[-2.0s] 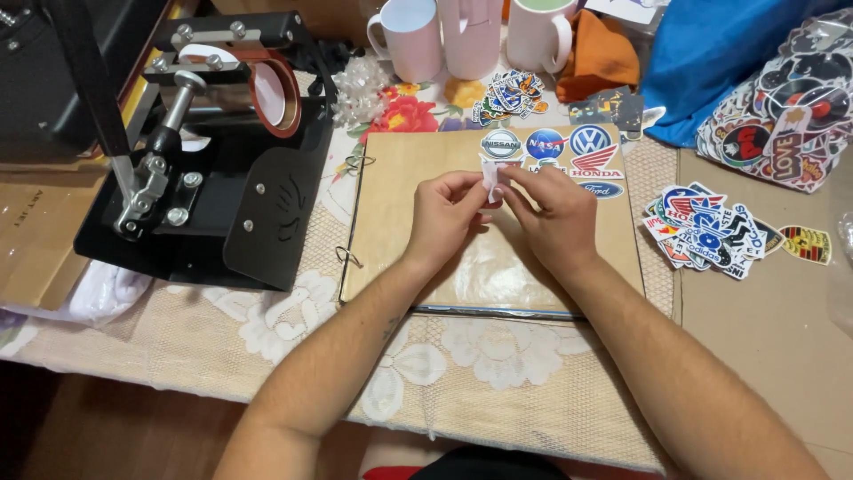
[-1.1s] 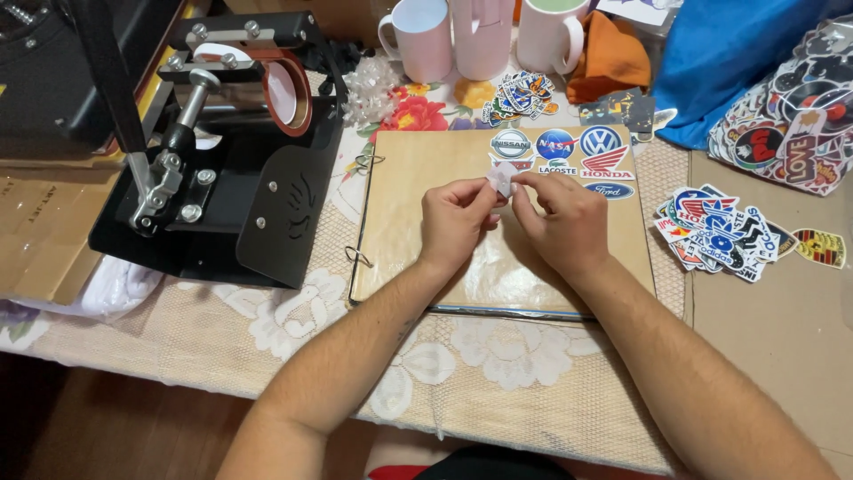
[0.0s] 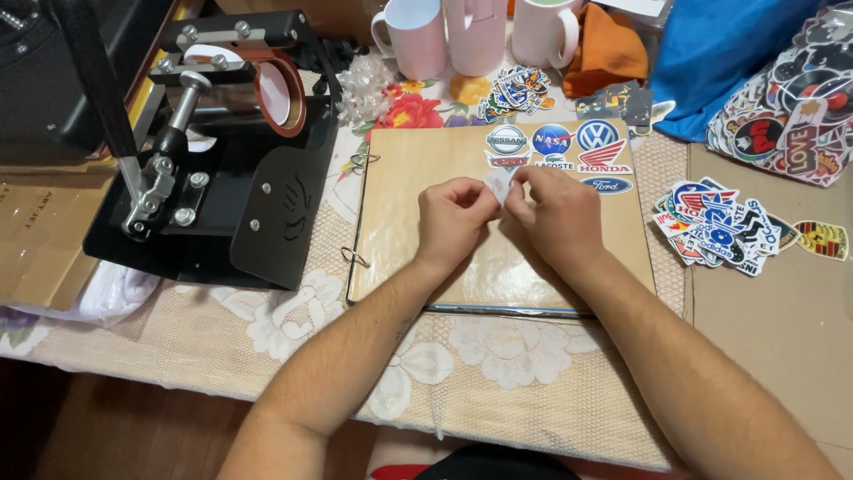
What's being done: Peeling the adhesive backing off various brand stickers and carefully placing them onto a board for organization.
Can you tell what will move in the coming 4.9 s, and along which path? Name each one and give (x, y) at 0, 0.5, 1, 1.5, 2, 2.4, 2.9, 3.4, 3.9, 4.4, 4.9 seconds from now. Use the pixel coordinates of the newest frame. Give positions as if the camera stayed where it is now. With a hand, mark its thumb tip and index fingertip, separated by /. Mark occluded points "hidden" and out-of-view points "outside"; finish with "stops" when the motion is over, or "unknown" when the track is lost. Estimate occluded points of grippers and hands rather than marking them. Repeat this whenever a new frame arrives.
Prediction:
Red Bull sticker: (500, 184) (497, 178) (500, 187) (499, 182) (495, 181) (496, 182) (486, 178) (558, 192) (639, 208) (730, 225) (730, 225)
left hand: (495, 192)/(500, 197) (491, 185)/(504, 185) (496, 185)/(509, 186) (492, 180)/(503, 189) (484, 178)/(497, 185) (485, 176)/(498, 184) (471, 175)/(487, 182) (678, 219)/(684, 221) (748, 231)/(758, 239) (497, 145)/(504, 134) (516, 162)/(507, 155)
right hand: (517, 182)/(518, 182) (504, 187)/(500, 180) (506, 187)/(506, 185) (506, 186)/(509, 187) (510, 179)/(507, 159) (507, 186)/(498, 186) (507, 184)/(504, 183) (527, 166)/(536, 164) (574, 164)/(563, 148) (595, 131)/(578, 177) (527, 183)/(521, 180)

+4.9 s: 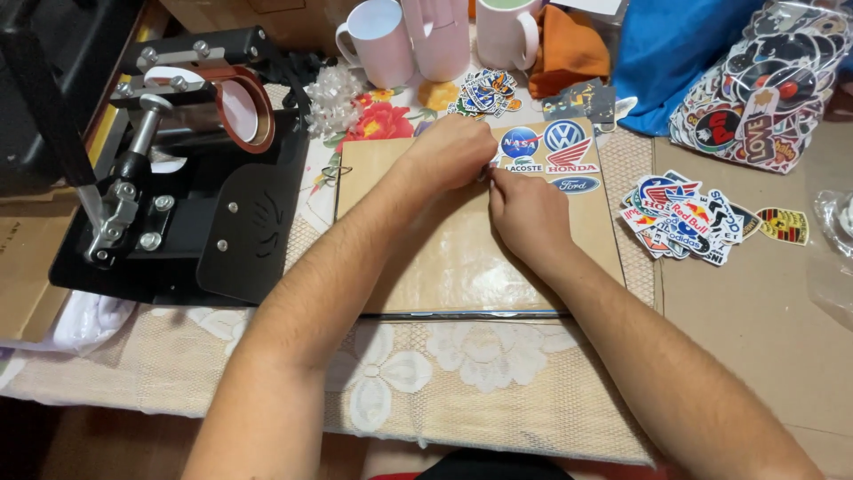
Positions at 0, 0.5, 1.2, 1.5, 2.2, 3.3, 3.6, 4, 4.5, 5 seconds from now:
Nissan sticker: hidden hidden (465, 177) (464, 178) (463, 180) (637, 214) (689, 224) stops
dark red logo sticker with white border: (475, 164) (475, 164) (475, 164) (475, 164) (475, 164) (475, 164) (482, 164) (491, 164) stops
left hand: (484, 163)/(475, 156) (476, 134)/(470, 136) (456, 184)/(460, 173) (457, 187)/(462, 171) (452, 187)/(457, 174) (706, 244)/(715, 250) (493, 180)/(493, 181) (468, 179)/(469, 185) (478, 178)/(480, 183) (471, 172)/(474, 174)
right hand: (493, 184)/(488, 181) (492, 180)/(489, 172) (472, 186)/(470, 177) (472, 190)/(470, 184) (483, 172)/(480, 178) (536, 149)/(523, 141) (562, 141)/(547, 140) (546, 141)/(536, 148) (537, 143)/(524, 150) (534, 148)/(522, 152)

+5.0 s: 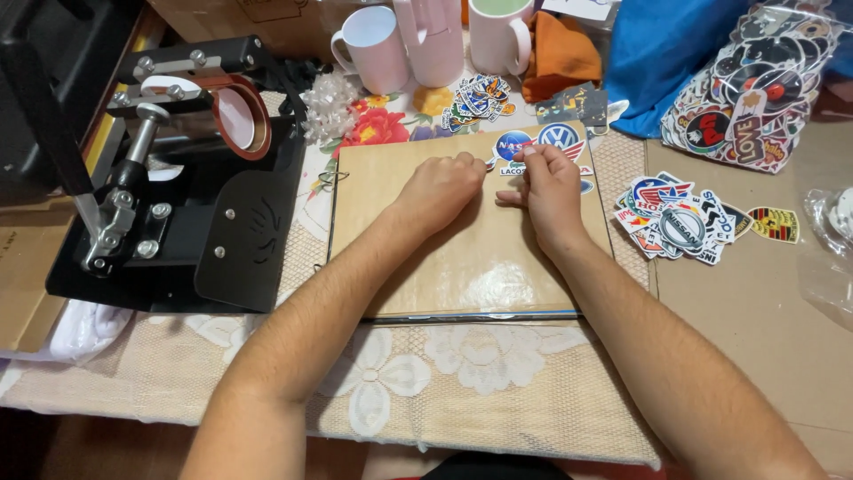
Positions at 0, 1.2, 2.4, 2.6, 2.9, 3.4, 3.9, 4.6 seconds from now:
dark red logo sticker with white border: (488, 165) (462, 176) (469, 189) (463, 188) (482, 167) (590, 197) (698, 228) (698, 228)
left hand: (466, 179)/(468, 180) (459, 188)/(464, 180) (463, 194)/(469, 189) (454, 192)/(462, 189) (473, 181)/(476, 173) (730, 247)/(733, 249) (510, 157)/(506, 158) (523, 164)/(518, 172)
right hand: (527, 154)/(515, 158) (464, 196)/(472, 189) (476, 196)/(473, 198) (491, 183)/(485, 186) (508, 167)/(498, 180) (534, 160)/(531, 164) (625, 122)/(600, 152) (600, 125)/(577, 142)

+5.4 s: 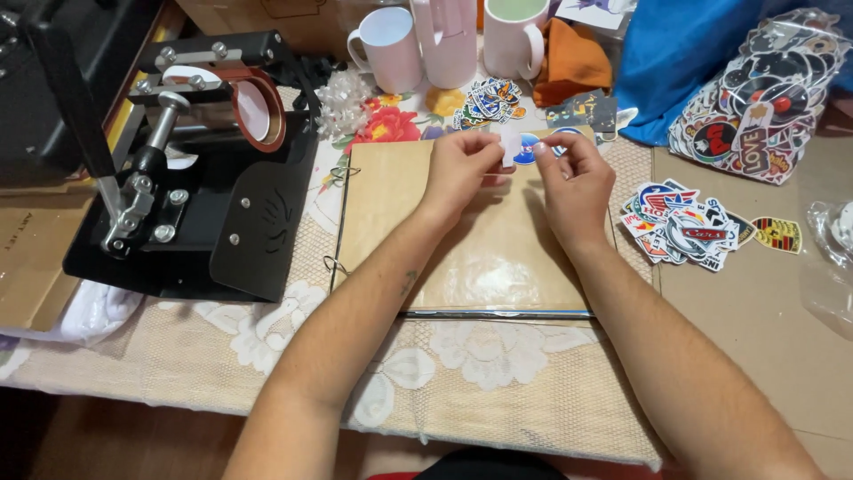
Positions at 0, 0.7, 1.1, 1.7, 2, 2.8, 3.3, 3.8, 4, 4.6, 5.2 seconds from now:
Lacoste sticker: (508, 145) (490, 172) (492, 176) (489, 166) (492, 173) (494, 163) (601, 194) (707, 225) stops
NASA sticker: (526, 148) (526, 148) (526, 148) (526, 148) (526, 148) (526, 148) (526, 148) (538, 141) (529, 149) (537, 145) (500, 146)
left hand: (504, 151)/(510, 148) (493, 172)/(499, 170) (496, 175)/(504, 175) (480, 170)/(495, 168) (488, 172)/(502, 172) (490, 169)/(499, 164) (718, 239)/(723, 244) (534, 163)/(540, 161) (513, 159)/(515, 160) (523, 152)/(521, 154) (494, 151)/(493, 140)
right hand: (539, 146)/(542, 142) (497, 177)/(495, 169) (504, 174)/(503, 173) (503, 172)/(504, 161) (499, 174)/(496, 166) (551, 148)/(532, 151) (551, 150)/(537, 147) (608, 152)/(602, 142) (607, 152)/(601, 143) (598, 148)/(591, 130) (570, 145)/(556, 144)

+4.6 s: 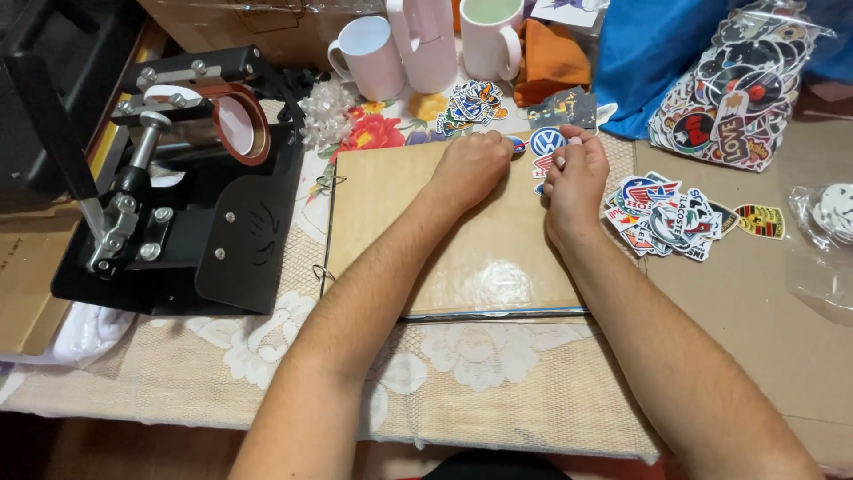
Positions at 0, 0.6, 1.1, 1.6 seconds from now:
NASA sticker: (516, 145) (476, 149) (470, 169) (471, 175)
left hand: (501, 154)/(499, 156) (469, 155)/(469, 144) (469, 182)/(477, 170) (472, 183)/(483, 176)
right hand: (571, 146)/(563, 129) (543, 145)/(530, 144) (479, 179)/(475, 168) (486, 171)/(483, 174)

